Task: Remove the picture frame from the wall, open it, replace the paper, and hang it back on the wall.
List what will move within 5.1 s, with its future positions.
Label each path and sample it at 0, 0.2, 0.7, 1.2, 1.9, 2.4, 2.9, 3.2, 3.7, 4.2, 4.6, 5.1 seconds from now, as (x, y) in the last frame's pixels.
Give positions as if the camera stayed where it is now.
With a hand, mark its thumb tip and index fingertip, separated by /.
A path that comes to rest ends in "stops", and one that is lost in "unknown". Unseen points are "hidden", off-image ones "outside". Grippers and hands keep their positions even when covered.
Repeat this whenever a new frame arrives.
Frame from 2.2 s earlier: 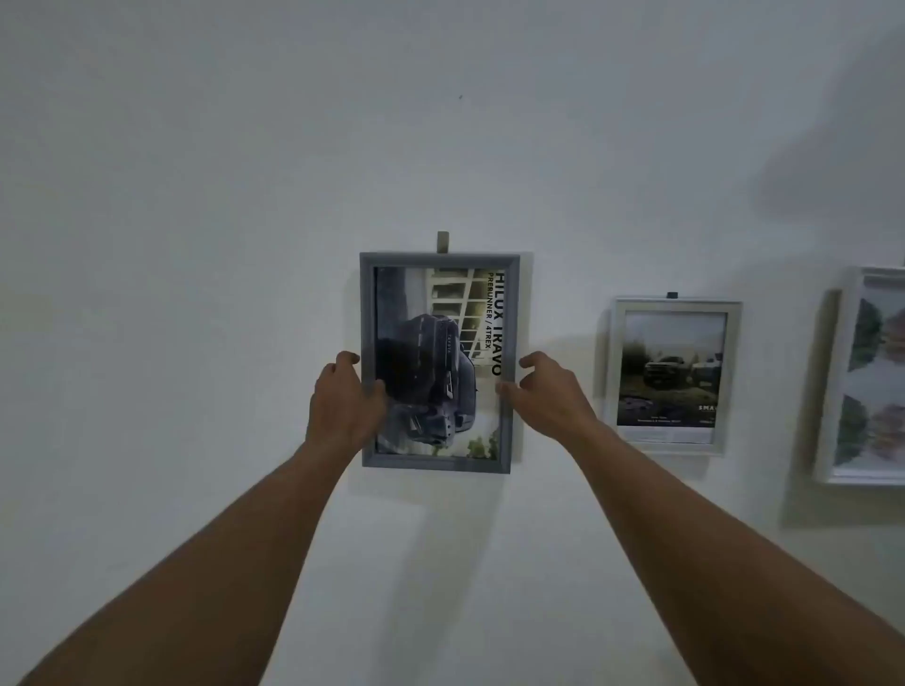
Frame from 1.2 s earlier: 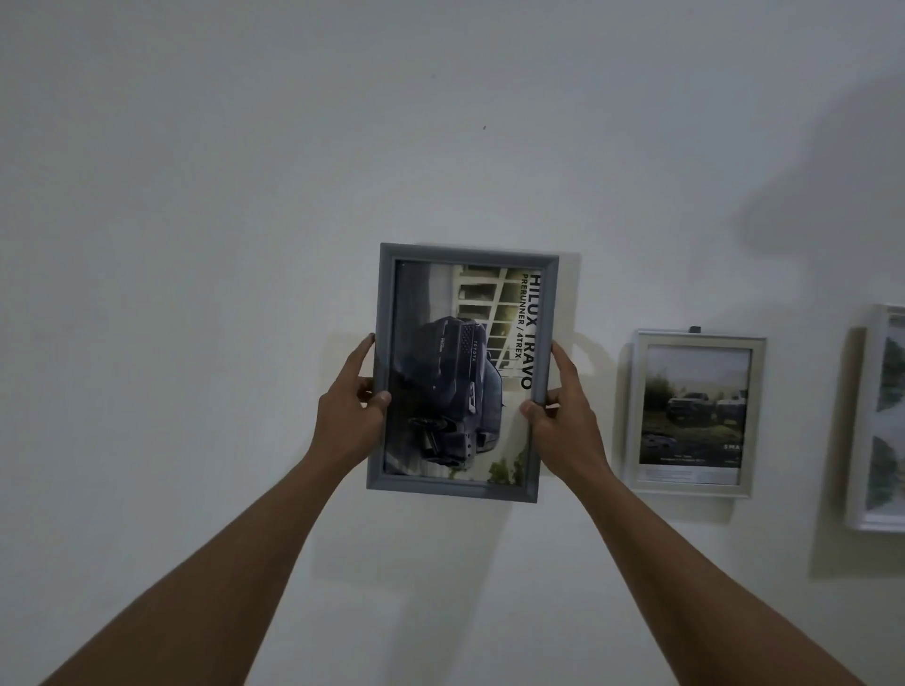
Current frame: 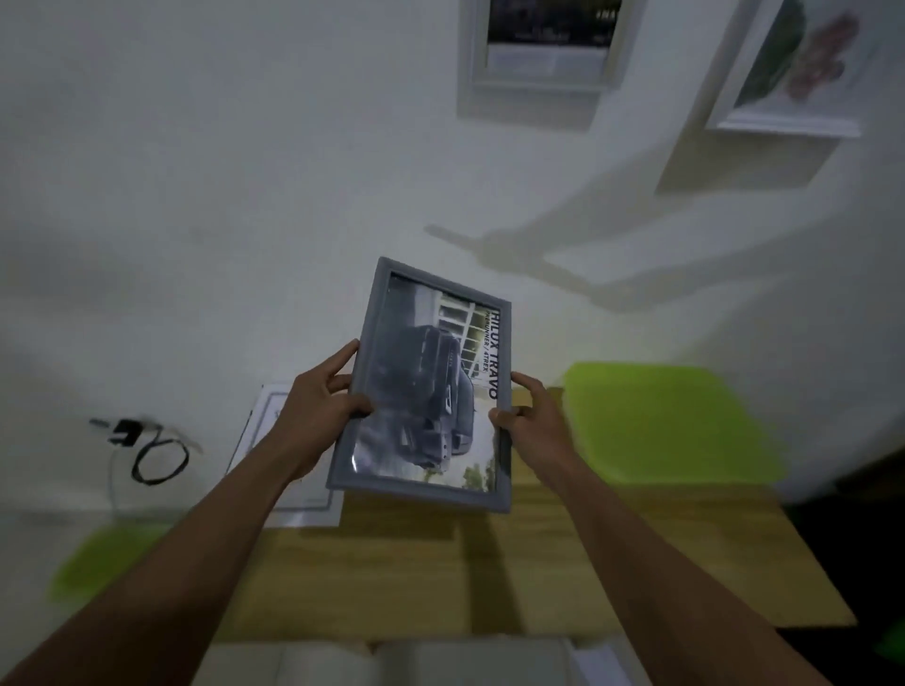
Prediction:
gray picture frame: (427, 385) (422, 408) (487, 440) (471, 485) (454, 492) (454, 484) stops
stained brown backing board: hidden hidden (480, 411) (472, 485) (455, 490) (456, 485) (454, 486) (455, 481) (457, 474) (453, 459) (530, 426) (640, 429)
Hilux Travo car poster: (428, 385) (425, 410) hidden hidden hidden hidden hidden hidden hidden (458, 481) stops
left hand: (371, 404)/(363, 338) (381, 420)/(373, 359) (494, 480)/(487, 430) (436, 477)/(411, 440) (423, 482)/(408, 455) (442, 564)/(386, 494) (441, 569)/(387, 495) (443, 568)/(388, 495) (416, 511)/(399, 486) (401, 475)/(388, 427) (476, 420)/(467, 380) (601, 425)/(575, 390)
right hand: (495, 413)/(506, 378) (470, 413)/(483, 389) (486, 389)/(508, 357) (525, 441)/(530, 401) (516, 470)/(501, 458) (486, 462)/(497, 432) (479, 460)/(494, 429) (488, 455)/(497, 425) (501, 457)/(504, 421) (493, 449)/(505, 411) (571, 424)/(583, 397) (674, 427)/(685, 408)

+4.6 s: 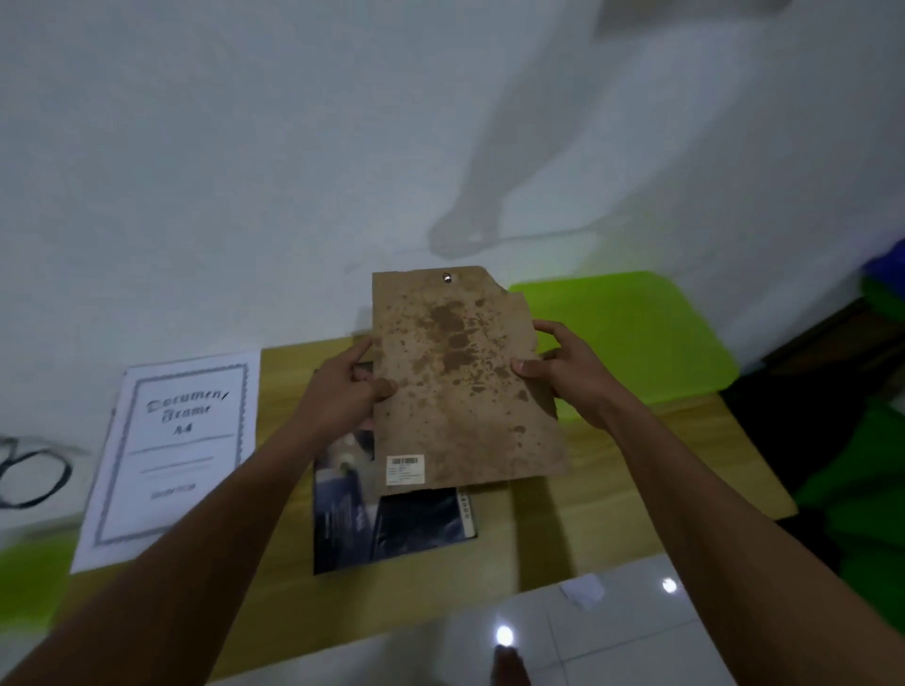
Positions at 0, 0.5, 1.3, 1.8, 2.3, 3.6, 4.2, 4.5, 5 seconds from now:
stained brown backing board: (461, 378) (589, 353) stops
Hilux Travo car poster: (389, 512) (389, 512) (389, 512) (389, 512) (389, 512) (370, 447) (367, 439) (369, 428) (317, 399)
left hand: (392, 382)/(377, 329) (548, 356)/(516, 317) (575, 369)/(537, 332) (476, 382)/(449, 364) (346, 481)/(325, 480) (356, 490)/(325, 459) (355, 489)/(316, 454) (344, 466)/(316, 452) (301, 412)/(292, 375)
right hand: (512, 365)/(524, 328) (628, 343)/(639, 318) (631, 354)/(637, 332) (543, 358)/(544, 343) (437, 458)/(453, 442) (426, 449)/(436, 427) (422, 426)/(431, 403) (440, 410)/(431, 392) (383, 348)/(406, 331)

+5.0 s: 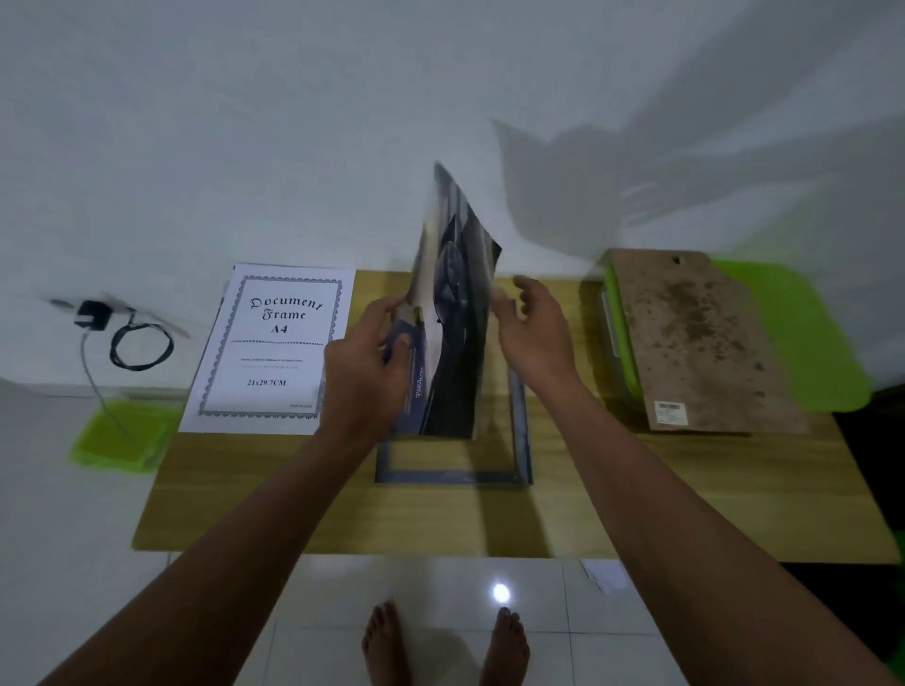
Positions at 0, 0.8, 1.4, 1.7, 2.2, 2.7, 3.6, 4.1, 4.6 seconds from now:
Hilux Travo car poster: (447, 318) (499, 410) (577, 526) (612, 528) (611, 519) (619, 491) stops
left hand: (405, 333)/(404, 294) (443, 390)/(429, 316) (539, 513)/(525, 446) (575, 515)/(562, 465) (598, 523)/(572, 471) (581, 499)/(550, 467) (247, 382)/(228, 361) (240, 390)/(214, 370) (238, 383)/(204, 337)
right hand: (494, 286)/(515, 275) (594, 380)/(600, 327) (636, 499)/(662, 455) (661, 500)/(687, 456) (656, 502)/(666, 460) (644, 487)/(646, 456) (324, 362)/(340, 353) (305, 358)/(333, 352) (311, 343)/(312, 341)

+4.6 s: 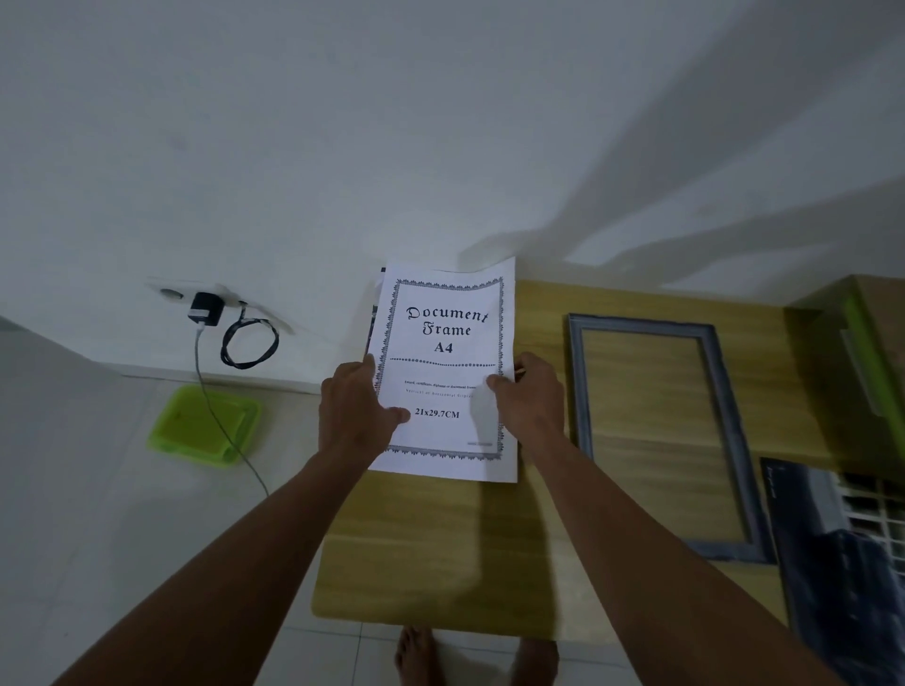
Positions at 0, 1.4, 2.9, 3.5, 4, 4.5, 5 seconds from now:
stained brown backing board: (884, 339) (884, 339) (884, 339) (884, 339) (884, 339) (884, 339) (897, 392)
white Document Frame A4 sheet: (443, 371) (622, 379) (663, 437) stops
left hand: (410, 417)/(367, 358) (576, 316)/(542, 282) (632, 426)/(606, 370) (647, 444)/(611, 370) (648, 441)/(609, 373) outside/(875, 362) outside
right hand: (495, 375)/(497, 373) (734, 326)/(706, 291) (693, 423)/(696, 377) (692, 443)/(703, 379) (706, 435)/(717, 383) outside outside

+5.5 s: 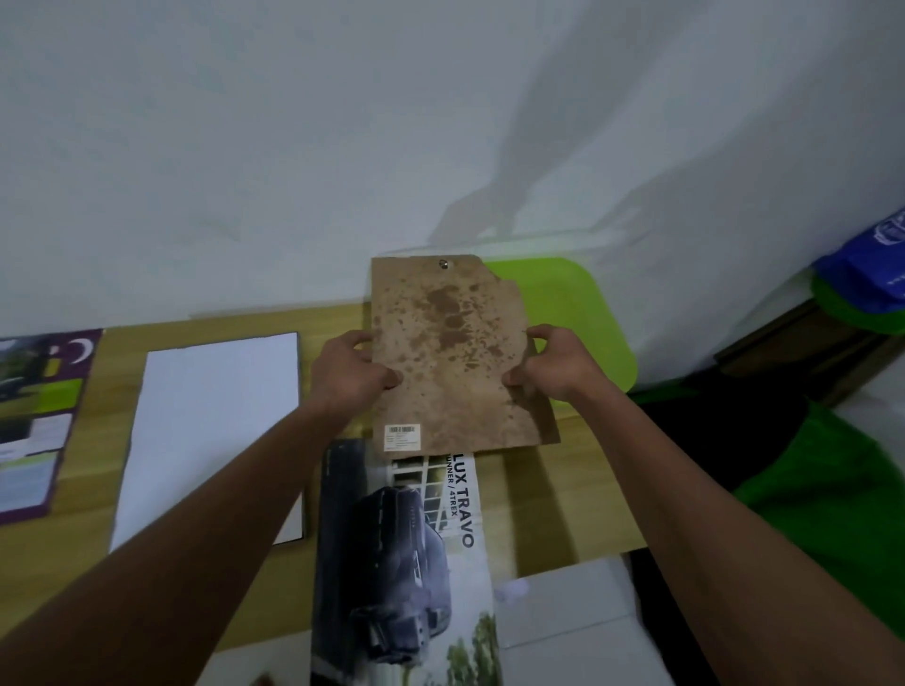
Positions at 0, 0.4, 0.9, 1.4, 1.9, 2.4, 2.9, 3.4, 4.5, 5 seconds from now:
stained brown backing board: (455, 355) (317, 376) (187, 441) (195, 450) (191, 455) (182, 457) (166, 443) stops
left hand: (400, 378)/(377, 339) (241, 414)/(227, 362) (129, 480)/(103, 427) (148, 488)/(124, 438) (158, 491)/(136, 441) (151, 476)/(129, 431) (170, 481)/(167, 412) (192, 477)/(180, 404) (182, 480)/(176, 420) (177, 482)/(177, 393)
right hand: (504, 381)/(529, 335) (371, 409)/(404, 339) (226, 481)/(275, 416) (249, 478)/(297, 410) (257, 485)/(302, 398) (238, 485)/(290, 406) (233, 487)/(277, 405) (226, 483)/(268, 398) (233, 467)/(244, 396) (231, 471)/(238, 397)

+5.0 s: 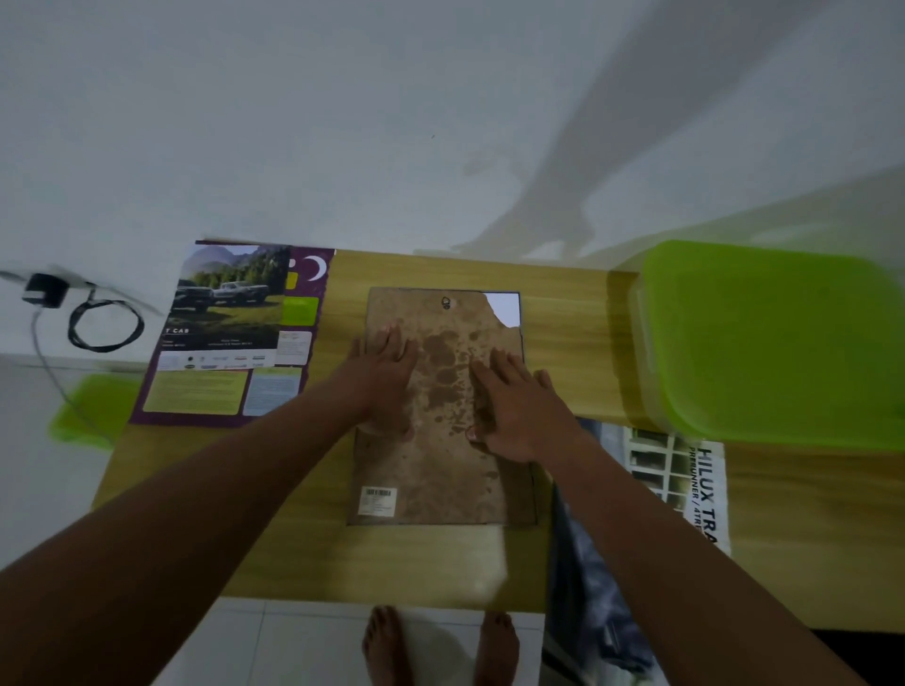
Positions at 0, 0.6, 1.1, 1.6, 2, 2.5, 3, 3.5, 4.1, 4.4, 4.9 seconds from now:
gray picture frame: (443, 403) (443, 403) (443, 403) (443, 403) (443, 403) (443, 403) (443, 403) (443, 403) (435, 384) (438, 385) (406, 342)
stained brown backing board: (443, 403) (443, 403) (443, 403) (443, 403) (443, 403) (443, 403) (443, 403) (443, 403) (432, 386) (436, 387) (400, 366)
white Document Frame A4 sheet: (505, 307) (505, 307) (505, 307) (505, 307) (505, 307) (505, 307) (505, 307) (505, 307) (500, 294) (496, 282) hidden
left hand: (416, 428)/(417, 336) (421, 421)/(427, 331) (433, 411)/(411, 329) (452, 411)/(416, 323) (441, 406)/(414, 316) (393, 480)/(408, 378) (382, 465)/(398, 378) (380, 448)/(397, 377) (383, 423)/(376, 359) (387, 429)/(368, 358) (361, 415)/(336, 265)
right hand: (467, 429)/(475, 353) (466, 427)/(477, 350) (460, 410)/(502, 338) (466, 403)/(512, 330) (474, 390)/(500, 334) (446, 467)/(475, 364) (444, 472)/(487, 366) (452, 446)/(496, 371) (474, 426)/(503, 368) (466, 422)/(522, 354) (408, 285)/(440, 282)

